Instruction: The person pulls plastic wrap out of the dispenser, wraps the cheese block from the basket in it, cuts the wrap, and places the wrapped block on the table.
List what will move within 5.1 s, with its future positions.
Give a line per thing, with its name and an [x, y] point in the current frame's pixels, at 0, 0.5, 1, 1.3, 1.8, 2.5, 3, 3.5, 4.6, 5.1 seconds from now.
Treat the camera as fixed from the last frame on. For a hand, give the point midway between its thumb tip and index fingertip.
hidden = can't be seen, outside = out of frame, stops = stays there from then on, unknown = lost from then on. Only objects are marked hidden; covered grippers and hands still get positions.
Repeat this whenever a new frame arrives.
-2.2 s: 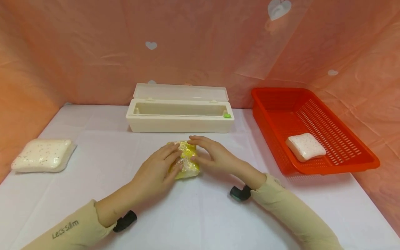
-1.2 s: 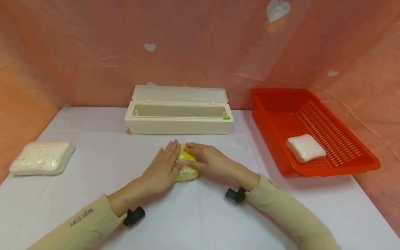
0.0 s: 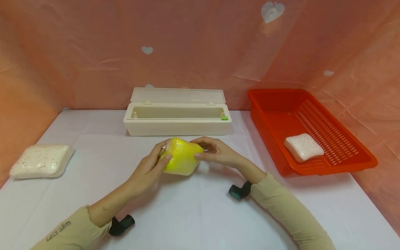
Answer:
yellow wrapped cheese block: [181, 156] [180, 156] [169, 151] [161, 151] [137, 152] [108, 154] [94, 156] [93, 156] [88, 157] [88, 157]
left hand: [169, 149] [169, 149] [153, 137] [147, 139] [125, 149] [94, 154] [79, 155] [76, 155] [116, 126] [139, 120]
right hand: [190, 150] [188, 146] [179, 148] [171, 149] [150, 148] [121, 151] [108, 153] [108, 153] [160, 134] [180, 126]

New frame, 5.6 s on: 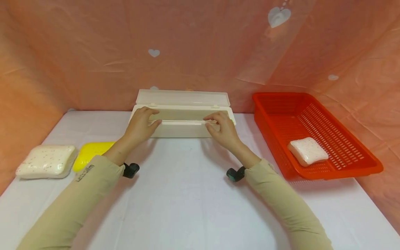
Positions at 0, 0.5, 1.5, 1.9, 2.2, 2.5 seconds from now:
left hand: [157, 116] [156, 116] [154, 114] [149, 110] [145, 106] [142, 103]
right hand: [203, 122] [211, 118] [214, 117] [214, 113] [215, 110] [214, 108]

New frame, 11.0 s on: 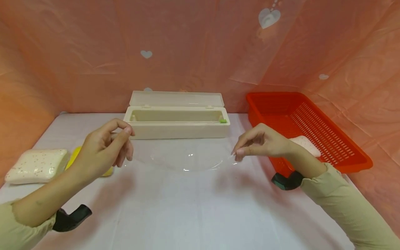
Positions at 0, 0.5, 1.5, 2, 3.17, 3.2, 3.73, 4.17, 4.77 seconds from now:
white speckled cheese block: [302, 148] [302, 148] [302, 148] [302, 148] [302, 148] [302, 148] [302, 148] [298, 149] [293, 129]

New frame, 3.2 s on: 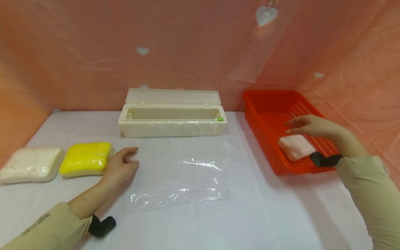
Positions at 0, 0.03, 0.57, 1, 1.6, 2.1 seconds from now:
white speckled cheese block: [296, 148] [296, 148] [296, 148] [293, 147] [289, 127] [271, 114]
right hand: [284, 129] [285, 130] [297, 142] [294, 145] [293, 125] [276, 113]

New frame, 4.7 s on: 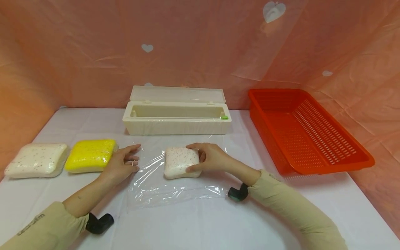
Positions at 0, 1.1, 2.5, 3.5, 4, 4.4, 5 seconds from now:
white speckled cheese block: [182, 162] [182, 161] [182, 161] [182, 161] [182, 161] [184, 161] [183, 153]
clear plastic wrap sheet: [179, 168] [181, 168] [182, 156] [181, 155] [182, 155] [182, 154] [181, 145]
left hand: [137, 157] [140, 210] [136, 167] [138, 159] [170, 171] [172, 169] [172, 158]
right hand: [185, 159] [222, 191] [228, 161] [226, 151] [197, 168] [193, 167] [196, 153]

